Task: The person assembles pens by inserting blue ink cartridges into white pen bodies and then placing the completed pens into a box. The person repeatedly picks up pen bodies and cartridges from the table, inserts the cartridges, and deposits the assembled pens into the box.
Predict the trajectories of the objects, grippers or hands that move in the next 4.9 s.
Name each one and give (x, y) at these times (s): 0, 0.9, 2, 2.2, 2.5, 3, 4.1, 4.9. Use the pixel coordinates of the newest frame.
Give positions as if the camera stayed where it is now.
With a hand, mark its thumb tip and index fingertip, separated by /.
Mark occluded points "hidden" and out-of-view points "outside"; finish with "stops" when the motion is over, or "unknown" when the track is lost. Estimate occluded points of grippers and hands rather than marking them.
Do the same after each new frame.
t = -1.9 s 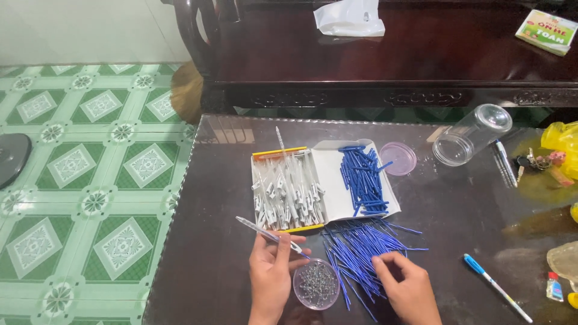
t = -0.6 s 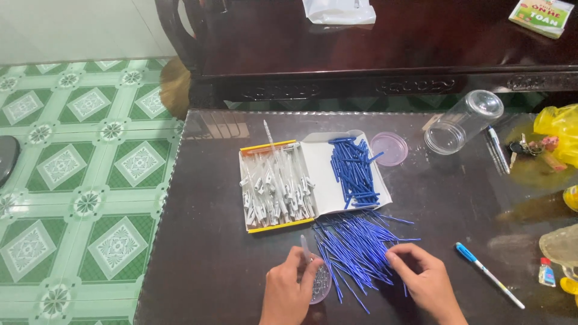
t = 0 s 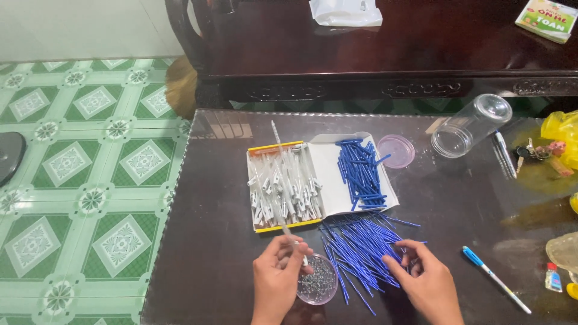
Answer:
clear pen with white clip and blue refill: (292, 241) hidden (480, 230) (364, 262) (317, 243) (299, 238) (280, 236) (296, 244)
left hand: (305, 245)/(307, 246) (302, 233)/(314, 231) (342, 256)/(349, 249) (362, 281)/(362, 267) (328, 249)/(326, 253) (304, 235)/(305, 238) (290, 235)/(290, 241) (308, 257)/(301, 259)
right hand: (386, 259)/(392, 254) (323, 206)/(327, 204) (506, 223)/(501, 227) (375, 244)/(368, 237) (348, 268)/(335, 284) (339, 274)/(335, 278) (330, 262)/(326, 262) (393, 258)/(389, 265)

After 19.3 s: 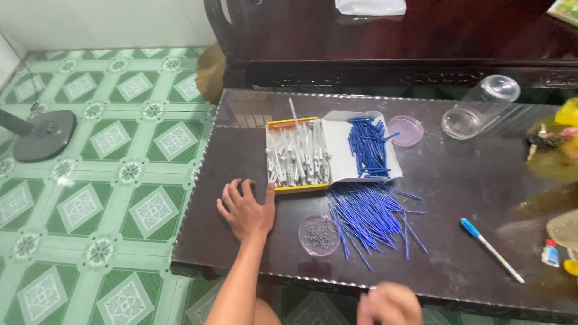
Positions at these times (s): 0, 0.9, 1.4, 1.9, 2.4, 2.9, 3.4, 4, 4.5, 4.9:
thin blue ink cartridge: hidden hidden hidden (292, 206) (301, 221) (303, 220) (305, 225) (310, 231) (313, 233) (274, 212)
left hand: (270, 185)/(253, 186) (305, 218)/(305, 220) (318, 219)/(320, 223) (290, 209)/(299, 208) (300, 222)/(309, 221) (300, 223)/(309, 219) (302, 227)/(313, 223) (307, 233)/(318, 230) (316, 235)/(322, 232) (282, 207)/(288, 206)
right hand: (363, 296)/(367, 297) (376, 229)/(375, 227) (376, 228)/(374, 230) (325, 238)/(327, 230) (331, 235)/(328, 235) (333, 240)/(331, 238) (339, 232)/(334, 233) (338, 231)/(334, 231) (327, 233)/(323, 229) (309, 164)/(311, 159)

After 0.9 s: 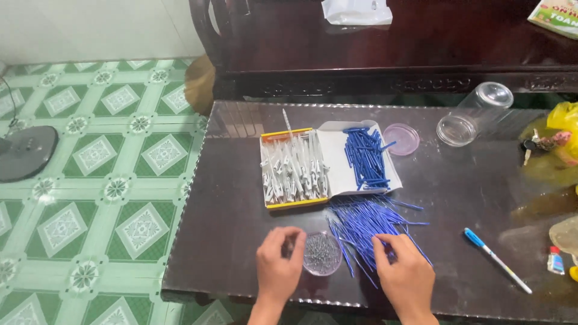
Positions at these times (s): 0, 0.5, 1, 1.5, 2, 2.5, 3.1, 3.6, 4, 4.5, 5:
thin blue ink cartridge: hidden hidden (288, 222) (298, 238) (300, 237) (303, 242) (309, 248) (311, 251) (270, 230) (280, 221) (301, 247)
clear pen body with white clip: hidden hidden hidden hidden hidden hidden hidden hidden hidden (310, 174) (341, 211)
left hand: (303, 235)/(303, 237) (316, 236)/(318, 240) (287, 226)/(296, 224) (297, 239)/(307, 237) (298, 240)/(307, 235) (300, 245)/(310, 239) (305, 250)/(316, 246) (315, 253)/(321, 249) (278, 224)/(285, 222) (282, 221)/(285, 221) (311, 247)/(311, 249)
right hand: (377, 243)/(375, 241) (376, 242)/(374, 244) (323, 254)/(325, 245) (330, 251)/(326, 250) (332, 256)/(330, 254) (338, 248)/(334, 249) (338, 247)/(333, 247) (326, 250)/(322, 246) (304, 178)/(306, 172) (302, 174)/(310, 174) (334, 230)/(336, 210)

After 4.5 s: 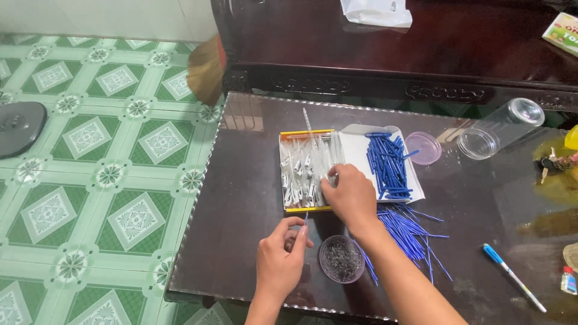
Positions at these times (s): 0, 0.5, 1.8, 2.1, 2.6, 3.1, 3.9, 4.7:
thin blue ink cartridge: (303, 228) (324, 257) (339, 267) (314, 246) (303, 232) (308, 240) (322, 245) hidden
clear pen body with white clip: (331, 179) (365, 220) (349, 228) (301, 216) (269, 214) (277, 221) (312, 236) (381, 229)
short blue pen plunger: hidden hidden hidden (397, 192) (385, 196) (347, 258) (344, 259) hidden
left hand: (305, 229)/(307, 228) (335, 258)/(334, 260) (343, 263)/(345, 245) (314, 239)/(310, 224) (298, 228)/(291, 222) (304, 236)/(298, 230) (338, 255)/(335, 248) (339, 253)/(338, 238)
right hand: (323, 179)/(331, 178) (357, 240)/(358, 219) (344, 253)/(345, 247) (391, 202)/(386, 196) (393, 193)/(392, 190) (355, 264)/(357, 261) (341, 262)/(339, 268) (398, 242)/(401, 238)

